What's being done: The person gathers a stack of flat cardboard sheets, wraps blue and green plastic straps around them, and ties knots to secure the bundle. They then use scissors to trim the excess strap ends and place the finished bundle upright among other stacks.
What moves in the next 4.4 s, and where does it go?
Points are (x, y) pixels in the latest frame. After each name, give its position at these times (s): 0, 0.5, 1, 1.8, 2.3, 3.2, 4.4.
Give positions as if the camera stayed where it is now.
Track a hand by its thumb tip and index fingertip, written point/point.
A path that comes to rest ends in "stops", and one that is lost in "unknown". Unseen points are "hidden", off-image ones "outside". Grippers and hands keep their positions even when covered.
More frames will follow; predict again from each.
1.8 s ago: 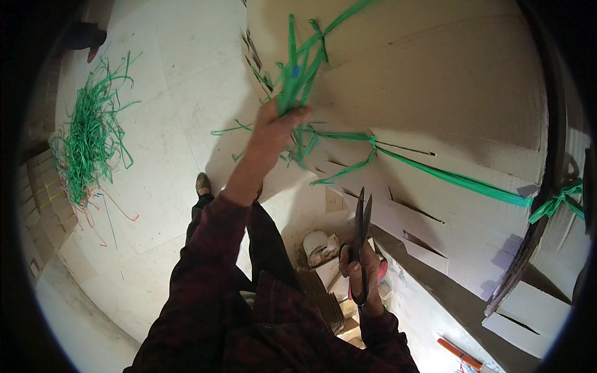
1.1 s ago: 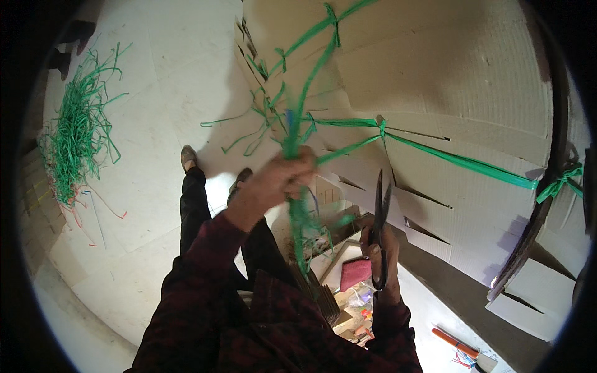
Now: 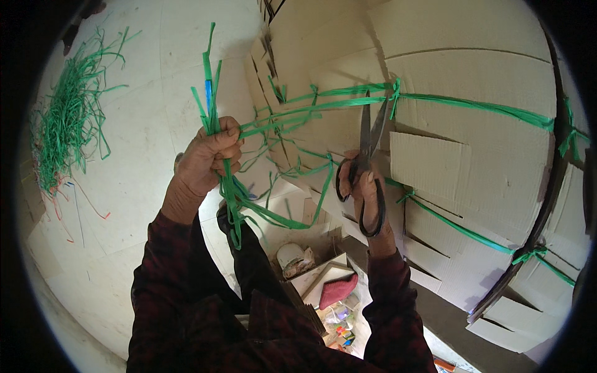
bunch of green plastic strap offcuts: (218, 145) (173, 146) (283, 116) (254, 114) (248, 118) (289, 170) (257, 126)
large black-handled scissors: (365, 163) (365, 165) (333, 220) (320, 157) (313, 129) (335, 224) (302, 210)
left hand: (234, 131)/(227, 137) (189, 132)/(188, 135) (294, 111)/(296, 114) (269, 109)/(271, 118) (260, 114)/(256, 122) (304, 172)/(303, 177) (268, 126)/(269, 123)
right hand: (369, 173)/(346, 157) (364, 174)/(347, 161) (332, 229)/(323, 219) (319, 160)/(312, 161) (311, 131)/(301, 134) (330, 233)/(325, 224) (295, 216)/(293, 210)

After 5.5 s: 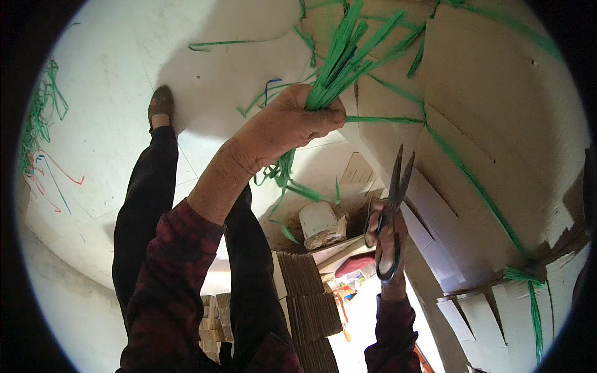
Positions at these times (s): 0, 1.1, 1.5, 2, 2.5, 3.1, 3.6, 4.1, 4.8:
bunch of green plastic strap offcuts: (312, 107) (199, 76) (311, 71) (258, 71) (231, 61) (205, 47) (231, 57) (216, 28) (232, 38)
large black-handled scissors: (391, 213) (360, 182) (355, 180) (351, 119) (344, 115) (341, 60) (314, 108) (301, 61) (294, 34)
left hand: (344, 121)/(339, 123) (211, 69)/(207, 78) (326, 66)/(329, 73) (278, 75)/(279, 80) (252, 51)/(257, 60) (221, 37)/(223, 44) (241, 54)/(239, 48) (232, 25)/(229, 29) (247, 39)/(242, 41)
right hand: (391, 218)/(375, 206) (359, 189)/(346, 186) (352, 189)/(344, 181) (351, 123)/(340, 123) (341, 113)/(332, 114) (338, 59)/(324, 60) (310, 108)/(302, 109) (302, 58)/(290, 64) (294, 24)/(288, 38)

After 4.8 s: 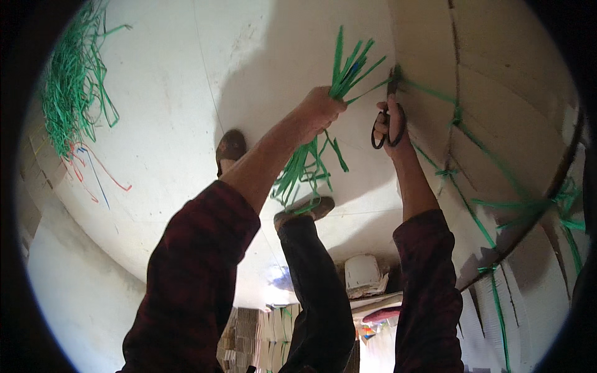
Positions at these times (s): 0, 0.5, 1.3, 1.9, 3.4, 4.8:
bunch of green plastic strap offcuts: (330, 103) (311, 120) (133, 262) (147, 307) hidden hidden
large black-handled scissors: (390, 104) (373, 116) (306, 305) (344, 306) hidden hidden
left hand: (347, 109)/(341, 109) (328, 122)/(321, 123) (117, 220)/(123, 229) (138, 291)/(140, 308) unknown
right hand: (392, 95)/(382, 106) (372, 107)/(363, 116) (296, 309)/(299, 303) (347, 308)/(338, 300) unknown

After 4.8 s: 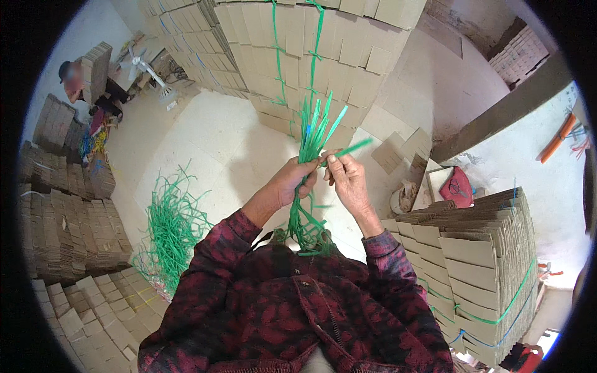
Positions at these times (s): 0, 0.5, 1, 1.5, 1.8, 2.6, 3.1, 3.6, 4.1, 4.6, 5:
bunch of green plastic strap offcuts: (306, 166) (316, 192) (307, 199) (309, 210) (308, 213) (304, 207) (302, 205) (300, 218) (291, 200) (298, 184) (307, 186)
left hand: (317, 160)/(326, 162) (322, 208)/(311, 204) (307, 209)/(310, 216) (316, 210)/(314, 219) (316, 218)/(306, 222) (309, 208)/(308, 216) (306, 205)/(306, 213) (306, 217)/(303, 220) (301, 209)/(301, 218) (304, 177)/(304, 188) (317, 183)/(315, 189)
right hand: (330, 157)/(322, 159) (318, 188)/(318, 177) (328, 186)/(327, 178) (318, 194)/(322, 192) (315, 202)/(319, 198) (359, 197)/(361, 198) (369, 194)/(369, 187) (346, 218)/(344, 210) (363, 180)/(352, 199) (335, 226)/(325, 234) (320, 244)/(323, 240)

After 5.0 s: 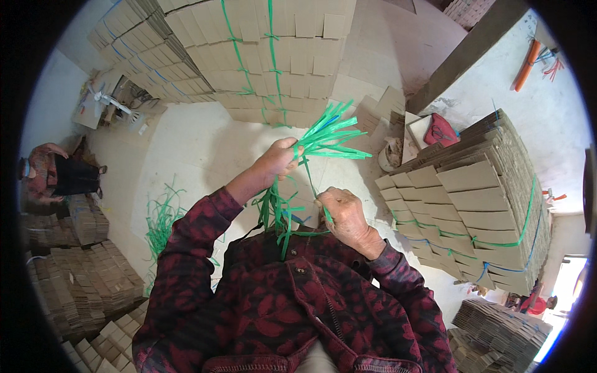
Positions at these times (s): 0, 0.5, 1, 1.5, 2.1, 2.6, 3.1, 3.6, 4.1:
bunch of green plastic strap offcuts: (295, 153) (310, 159) (310, 153) (310, 151) (307, 145) (312, 148) (305, 144) (302, 140) (298, 142)
left hand: (303, 148)/(303, 155) (319, 151)/(321, 155) (317, 147)/(320, 153) (314, 147)/(323, 151) (305, 141)/(319, 144) (311, 156)/(323, 144) (311, 147)/(318, 143) (307, 142)/(312, 144) (304, 143)/(307, 145)
right hand: (323, 205)/(324, 200) (318, 166)/(320, 153) (317, 170)/(311, 163) (307, 164)/(313, 169) (310, 153)/(316, 153) (324, 146)/(330, 147) (318, 146)/(323, 145) (312, 148)/(317, 147) (308, 152)/(311, 150)

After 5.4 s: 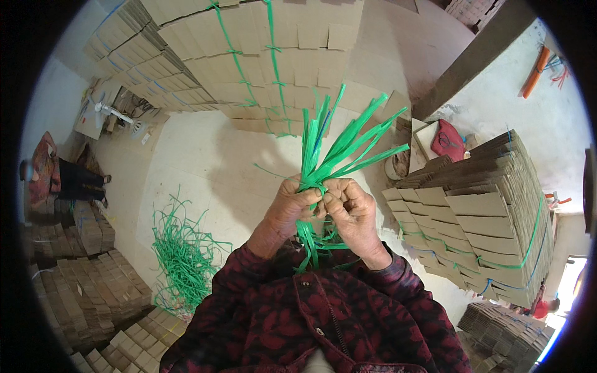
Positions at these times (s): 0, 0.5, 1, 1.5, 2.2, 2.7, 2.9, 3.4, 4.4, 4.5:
bunch of green plastic strap offcuts: (312, 185) (320, 196) (323, 204) (317, 216) (330, 218) (332, 250) (348, 285) (388, 361) (369, 308) (368, 280)
left hand: (322, 191)/(326, 186) (331, 201)/(336, 196) (332, 210)/(330, 211) (325, 225)/(329, 221) (327, 207)/(336, 213) (315, 255)/(330, 246) (336, 298)/(349, 284) (373, 366)/(388, 357) (365, 313)/(365, 306) (360, 284)/(364, 279)
right hand: (327, 197)/(324, 190) (339, 208)/(341, 206) (342, 203)/(348, 199) (348, 210)/(353, 204) (342, 233)/(343, 231) (341, 279)/(336, 272) (358, 319)/(351, 311) outside (392, 320)/(387, 321) (389, 300)/(383, 302)

